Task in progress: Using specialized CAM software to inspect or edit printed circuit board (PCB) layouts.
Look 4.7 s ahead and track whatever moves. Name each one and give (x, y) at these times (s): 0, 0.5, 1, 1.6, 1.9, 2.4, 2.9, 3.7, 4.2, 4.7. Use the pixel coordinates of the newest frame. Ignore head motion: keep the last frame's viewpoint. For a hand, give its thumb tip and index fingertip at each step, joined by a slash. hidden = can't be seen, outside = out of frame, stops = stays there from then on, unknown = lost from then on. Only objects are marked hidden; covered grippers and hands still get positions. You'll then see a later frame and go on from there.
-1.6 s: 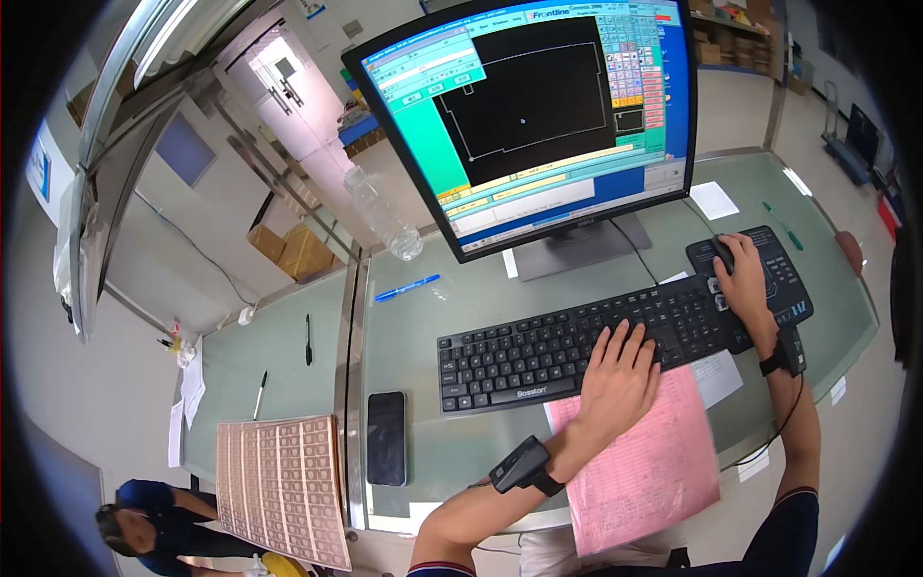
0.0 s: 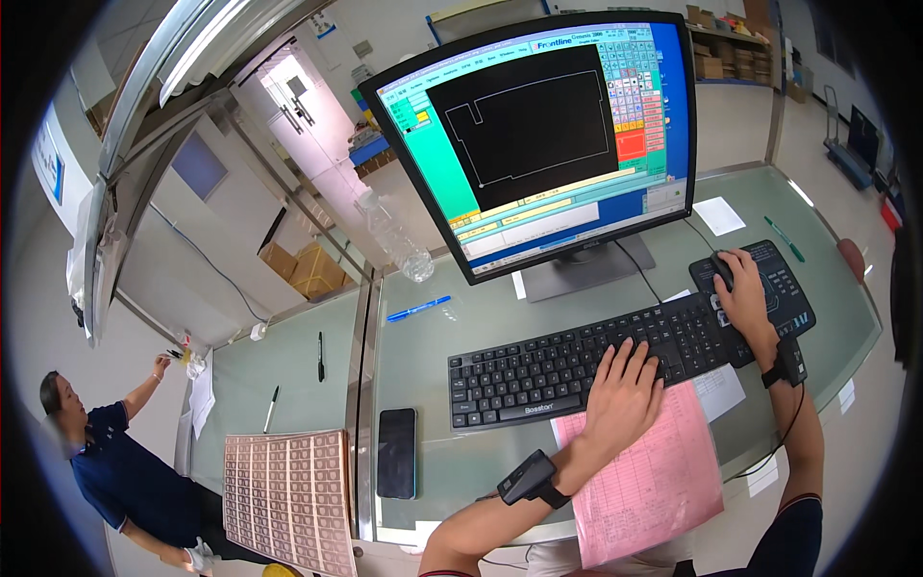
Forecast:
left hand: (657, 382)/(650, 357) (656, 382)/(650, 358) (655, 384)/(650, 358) (654, 383)/(649, 359) (654, 383)/(648, 359) (654, 384)/(647, 360) (653, 386)/(647, 362) (646, 401)/(644, 379) (641, 403)/(643, 389) (637, 408)/(643, 391)

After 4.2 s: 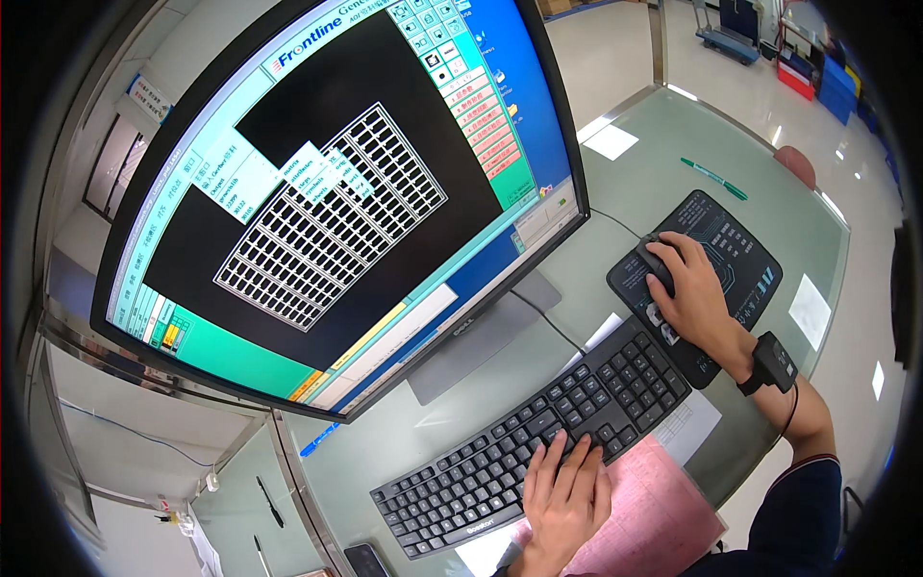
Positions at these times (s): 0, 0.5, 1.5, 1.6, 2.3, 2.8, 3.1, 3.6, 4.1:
left hand: (598, 465)/(595, 449) (595, 471)/(595, 451) (593, 470)/(596, 450) (593, 469)/(596, 448) (591, 470)/(596, 450) (592, 466)/(595, 447) (602, 455)/(600, 435) (604, 448)/(601, 430) (605, 448)/(602, 430)

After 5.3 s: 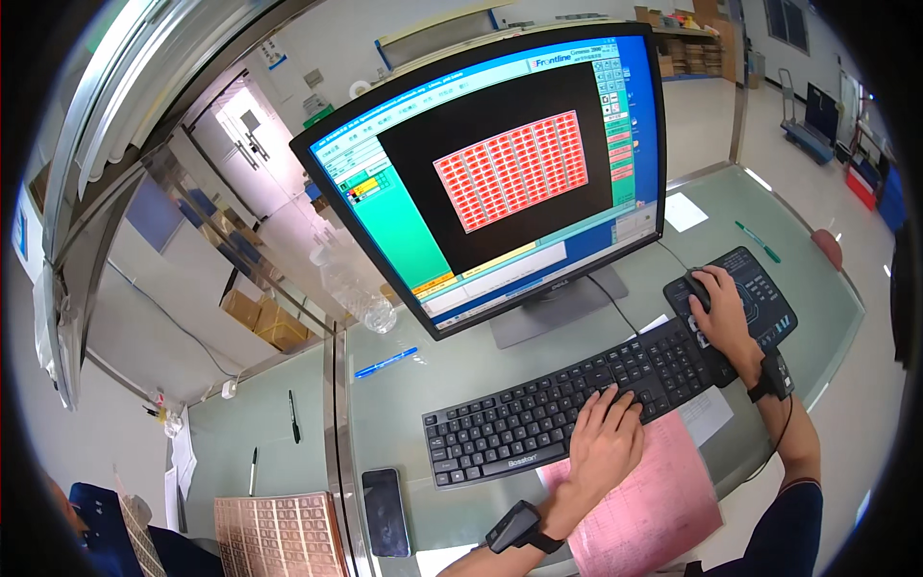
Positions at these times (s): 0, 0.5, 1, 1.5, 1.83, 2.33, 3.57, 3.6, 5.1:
left hand: (635, 422)/(638, 405) (634, 419)/(636, 400) (634, 416)/(628, 392) (632, 416)/(627, 397) (631, 416)/(627, 398) (631, 417)/(627, 399) (633, 410)/(612, 376) stops

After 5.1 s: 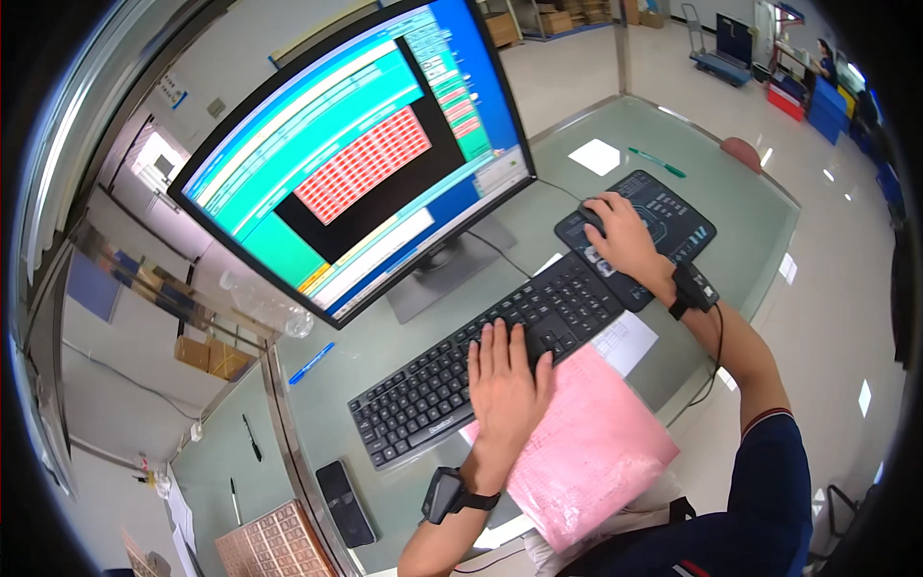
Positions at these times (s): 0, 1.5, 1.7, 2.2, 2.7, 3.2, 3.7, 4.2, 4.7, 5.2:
copper PCB panel: (271, 547) outside outside outside outside stops
left hand: (544, 356)/(514, 328) outside outside outside (368, 569)/(382, 567) (399, 430)/(374, 411) (474, 397)/(445, 363) (477, 395)/(449, 361) unknown
right hand: (589, 229)/(587, 206) (602, 195)/(597, 177) (600, 196)/(595, 179) (600, 197)/(596, 179) (586, 224)/(583, 199) (586, 230)/(583, 205) (586, 237)/(584, 212) stops

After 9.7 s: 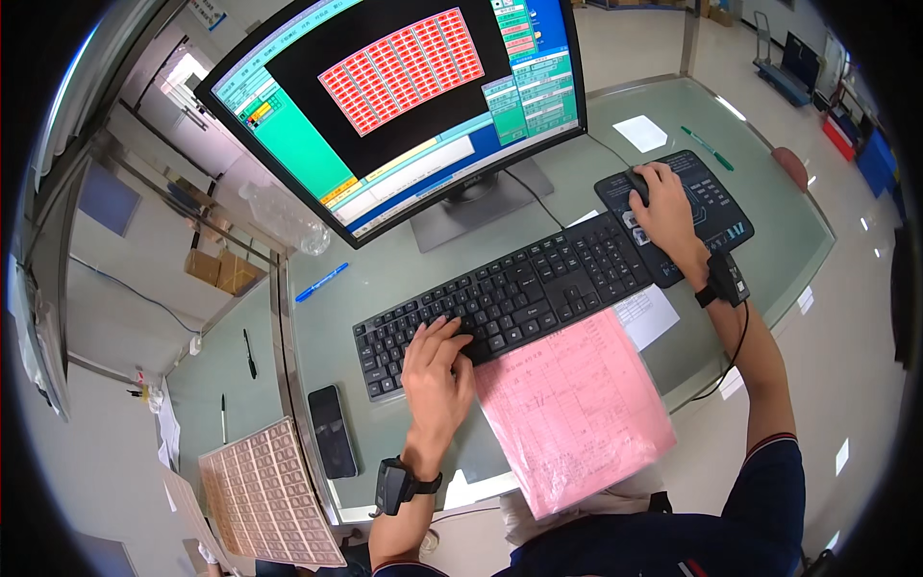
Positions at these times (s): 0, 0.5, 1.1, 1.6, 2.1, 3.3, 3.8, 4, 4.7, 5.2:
left hand: (451, 354)/(463, 337) (502, 361)/(493, 330) (402, 334)/(376, 316) (390, 344)/(382, 322) (461, 358)/(456, 335) (472, 363)/(469, 346) (494, 367)/(491, 333) (447, 347)/(429, 317) unknown

